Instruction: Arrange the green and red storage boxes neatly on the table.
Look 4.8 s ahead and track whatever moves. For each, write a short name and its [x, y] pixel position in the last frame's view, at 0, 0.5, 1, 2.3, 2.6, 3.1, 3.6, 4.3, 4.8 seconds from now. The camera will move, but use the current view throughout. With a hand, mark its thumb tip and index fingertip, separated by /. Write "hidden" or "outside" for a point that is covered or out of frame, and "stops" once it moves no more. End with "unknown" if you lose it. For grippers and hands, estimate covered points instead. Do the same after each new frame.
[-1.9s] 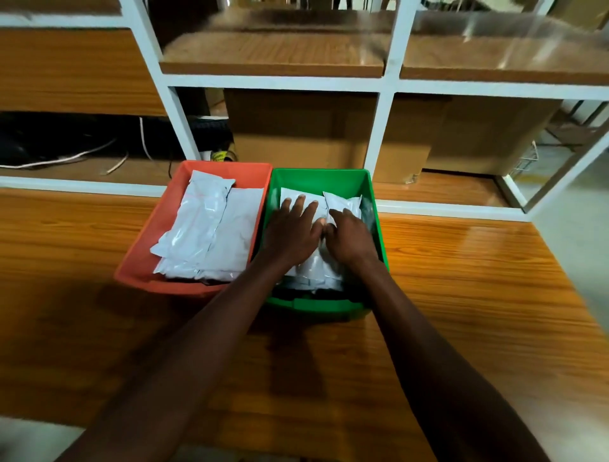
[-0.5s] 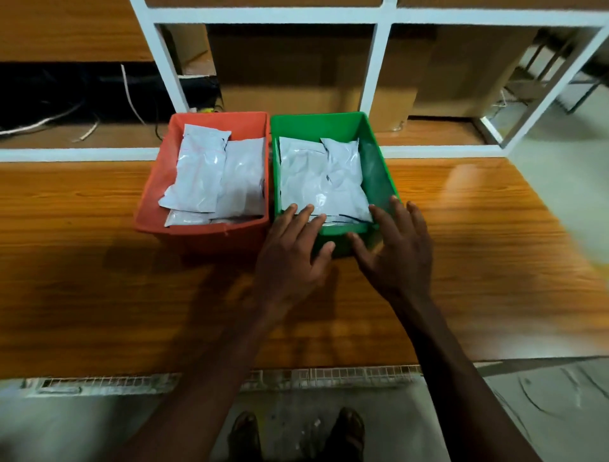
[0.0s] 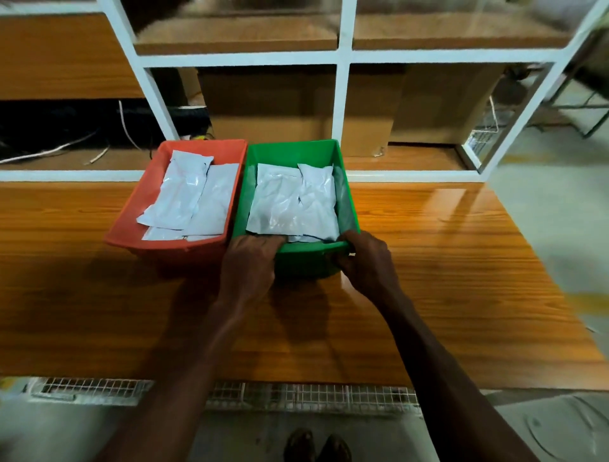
green plastic storage box: [295, 205] [388, 188] [468, 202] [487, 203] stops
red plastic storage box: [183, 202] [183, 202] [183, 202] [183, 202] [183, 202] [183, 202] [206, 202] [328, 202] [376, 209]
left hand: [260, 265]/[279, 243] [368, 249]/[384, 233] [494, 250]/[495, 242] [480, 259]/[476, 219] [366, 264]/[350, 221] [189, 266]/[174, 226] [141, 259]/[156, 238] [289, 270]/[306, 240] [364, 271]/[377, 250]
right hand: [334, 259]/[339, 245] [435, 260]/[442, 248] [548, 258]/[561, 250] [509, 254]/[524, 215] [379, 267]/[393, 223] [215, 267]/[223, 224] [209, 253]/[207, 246] [355, 262]/[355, 249] [427, 262]/[427, 257]

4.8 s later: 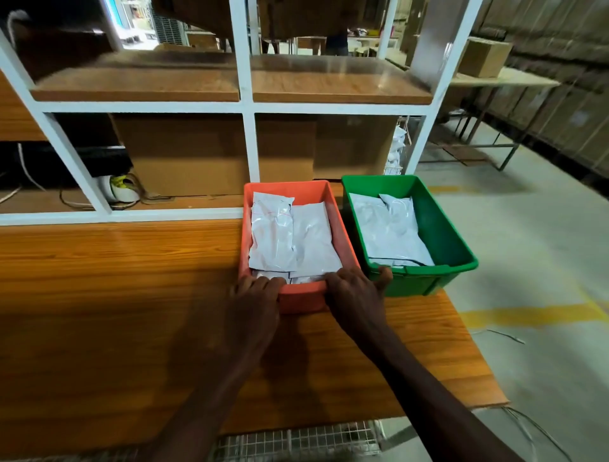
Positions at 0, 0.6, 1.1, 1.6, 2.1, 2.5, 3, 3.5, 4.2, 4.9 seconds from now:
red plastic storage box: [295, 243] [303, 238] [304, 236] [305, 236] stops
left hand: [268, 307]/[281, 285] [275, 297]/[287, 276] [281, 293]/[289, 277] [279, 289]/[287, 275] [280, 288]/[288, 277] [279, 282]/[286, 273] [278, 284]/[285, 274] [282, 283]/[288, 272] [286, 281]/[288, 274] [232, 320]/[219, 292]
right hand: [330, 293]/[330, 288] [341, 285]/[352, 267] [363, 285]/[365, 260] [366, 283]/[367, 264] [364, 289]/[367, 263] [362, 285]/[363, 260] [397, 282]/[399, 276] [400, 282]/[397, 270] [377, 293]/[383, 264] [265, 330]/[275, 296]

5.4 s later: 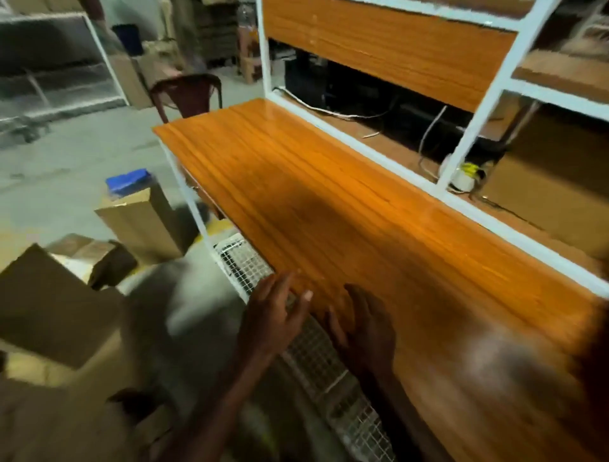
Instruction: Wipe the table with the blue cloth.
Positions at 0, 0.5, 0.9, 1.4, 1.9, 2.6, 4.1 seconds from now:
blue cloth: [128, 181] [128, 181] [128, 181] [128, 181] [124, 185] [101, 114] [231, 142]
left hand: [306, 292]/[299, 275] [162, 211]/[154, 205] [103, 167]/[95, 166] [83, 149]/[82, 153] [119, 186]/[118, 180] [91, 103]/[90, 104] [203, 123]/[216, 121]
right hand: [328, 307]/[343, 287] [180, 207]/[195, 200] [116, 164]/[128, 158] [104, 154]/[113, 153] [131, 190]/[133, 185] [103, 113]/[112, 118] [213, 134]/[231, 130]

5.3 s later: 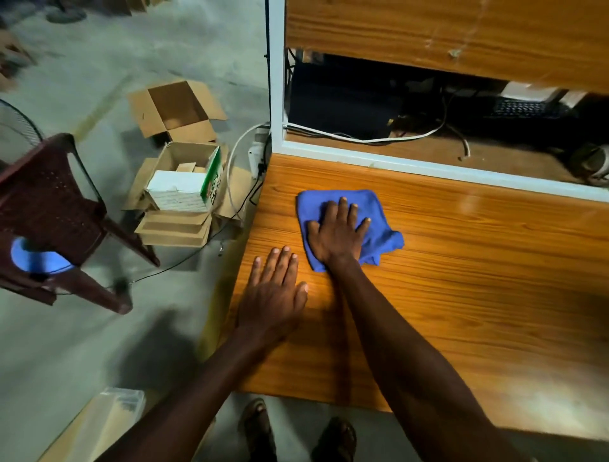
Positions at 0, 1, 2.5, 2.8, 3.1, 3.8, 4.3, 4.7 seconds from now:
blue cloth: [344, 227] [376, 316] [491, 270] [462, 263] [477, 241] [482, 270] [552, 336] [585, 348]
left hand: [303, 284]/[292, 256] [301, 281]/[293, 253] [393, 292]/[381, 264] [391, 293]/[381, 265] [392, 293]/[382, 263] [391, 292]/[381, 264] [399, 296]/[383, 268] [463, 312]/[443, 278]
right hand: [314, 223]/[332, 208] [332, 312]/[353, 285] [450, 268]/[458, 246] [419, 264]/[425, 239] [440, 232]/[452, 218] [444, 271]/[447, 248] [503, 325]/[507, 295] [537, 337]/[537, 305]

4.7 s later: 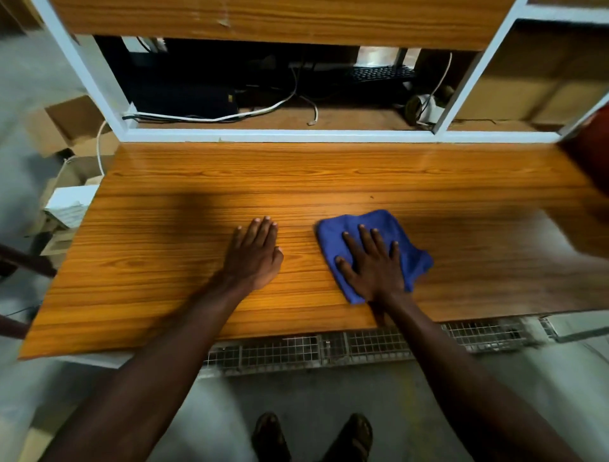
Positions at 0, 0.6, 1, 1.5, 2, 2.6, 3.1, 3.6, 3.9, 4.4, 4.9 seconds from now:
blue cloth: [369, 255] [459, 274] [446, 240] [397, 185] [402, 165] [462, 230] [489, 271] [471, 263] [487, 232] [531, 238] [474, 187]
left hand: [279, 249]/[272, 225] [343, 251]/[333, 225] [366, 243]/[350, 222] [366, 239]/[354, 218] [365, 238]/[354, 216] [366, 239]/[352, 220] [367, 239]/[351, 222] [370, 237]/[354, 218] [367, 237]/[352, 219] [440, 224]/[426, 204] [434, 229]/[423, 209]
right hand: [341, 257]/[350, 233] [422, 263]/[439, 246] [412, 233]/[425, 217] [372, 190]/[377, 174] [377, 164]/[386, 153] [426, 227]/[444, 213] [453, 265]/[470, 246] [447, 262]/[444, 243] [464, 228]/[467, 215] [529, 220]/[515, 224] [450, 187]/[452, 172]

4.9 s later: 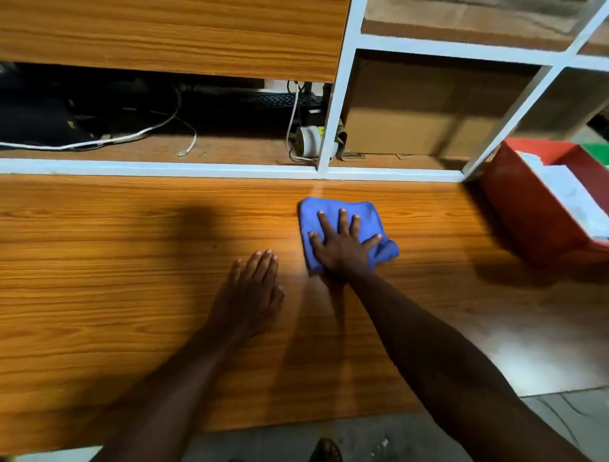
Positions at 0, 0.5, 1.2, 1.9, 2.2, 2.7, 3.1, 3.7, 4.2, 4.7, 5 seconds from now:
blue cloth: [344, 234] [348, 209] [409, 332] [458, 302] [440, 308] [434, 256] [439, 223] [475, 231] [509, 330] [541, 339] [586, 344]
left hand: [277, 289]/[273, 262] [276, 286]/[273, 260] [279, 285]/[272, 259] [355, 286]/[343, 258] [376, 293]/[364, 264] [372, 293]/[362, 268] [374, 291]/[362, 265] [374, 290]/[361, 262] [379, 292]/[362, 266] [431, 304]/[408, 276] [505, 315]/[487, 283]
right hand: [314, 234]/[323, 215] [316, 208]/[328, 196] [377, 330]/[380, 306] [432, 300]/[432, 283] [415, 308]/[412, 290] [410, 258]/[413, 241] [414, 224]/[419, 210] [446, 229]/[453, 218] [472, 325]/[474, 304] [515, 338]/[505, 319] [548, 329]/[552, 313]

